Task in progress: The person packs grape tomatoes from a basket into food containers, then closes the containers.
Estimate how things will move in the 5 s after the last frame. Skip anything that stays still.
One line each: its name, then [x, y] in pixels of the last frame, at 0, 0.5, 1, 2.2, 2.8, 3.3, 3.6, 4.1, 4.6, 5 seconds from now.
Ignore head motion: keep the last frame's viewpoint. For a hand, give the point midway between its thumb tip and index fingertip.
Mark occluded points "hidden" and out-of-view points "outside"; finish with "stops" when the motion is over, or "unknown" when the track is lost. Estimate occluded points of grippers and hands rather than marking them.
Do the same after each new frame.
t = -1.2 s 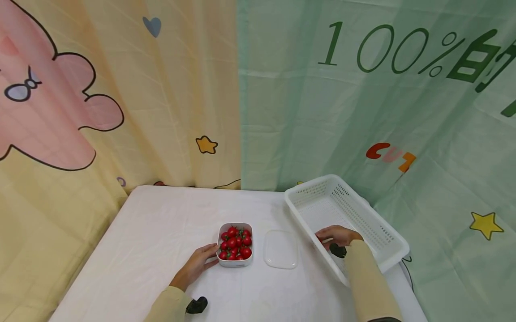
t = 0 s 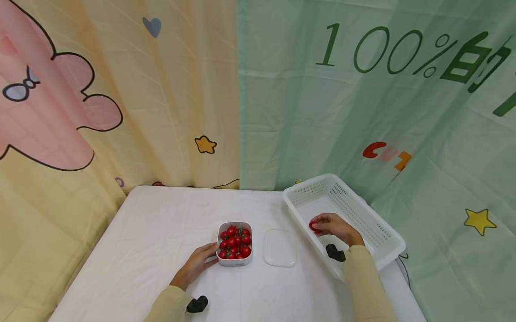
red grape tomato: [313, 225] [299, 221] [271, 225] [240, 238] stops
left hand: [216, 247] [216, 247] [216, 246] [216, 246] [216, 247] [215, 246] [207, 244] [218, 230] [259, 238] [266, 237]
right hand: [311, 226] [297, 221] [268, 225] [238, 238] [243, 234] [249, 232] [255, 229] [273, 231] [287, 238] [293, 243]

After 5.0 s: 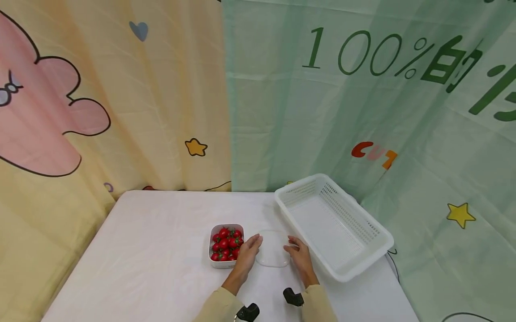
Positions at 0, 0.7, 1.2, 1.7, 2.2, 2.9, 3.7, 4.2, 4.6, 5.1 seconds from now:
translucent square plastic lid: [272, 249] [272, 249] [274, 248] [276, 251] [278, 250] [275, 245] [270, 236] [264, 230] [258, 227] [247, 229]
left hand: [258, 238] [256, 240] [255, 243] [259, 246] [264, 248] [263, 241] [259, 229] [250, 226] [244, 222] [238, 229]
right hand: [285, 243] [290, 246] [289, 247] [290, 250] [291, 248] [288, 242] [285, 233] [278, 228] [271, 226] [253, 230]

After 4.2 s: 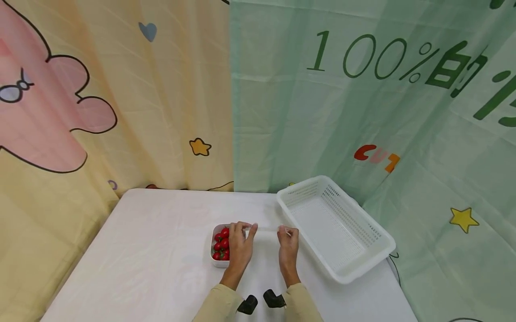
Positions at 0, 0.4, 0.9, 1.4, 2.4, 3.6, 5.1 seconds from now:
translucent square plastic lid: [266, 230] [261, 227] [250, 229] [239, 232] [229, 239] stops
left hand: [252, 226] [246, 222] [240, 229] [233, 237] [220, 245] [217, 250] [213, 246]
right hand: [280, 229] [273, 227] [256, 230] [246, 236] [239, 245] [237, 249] [239, 243]

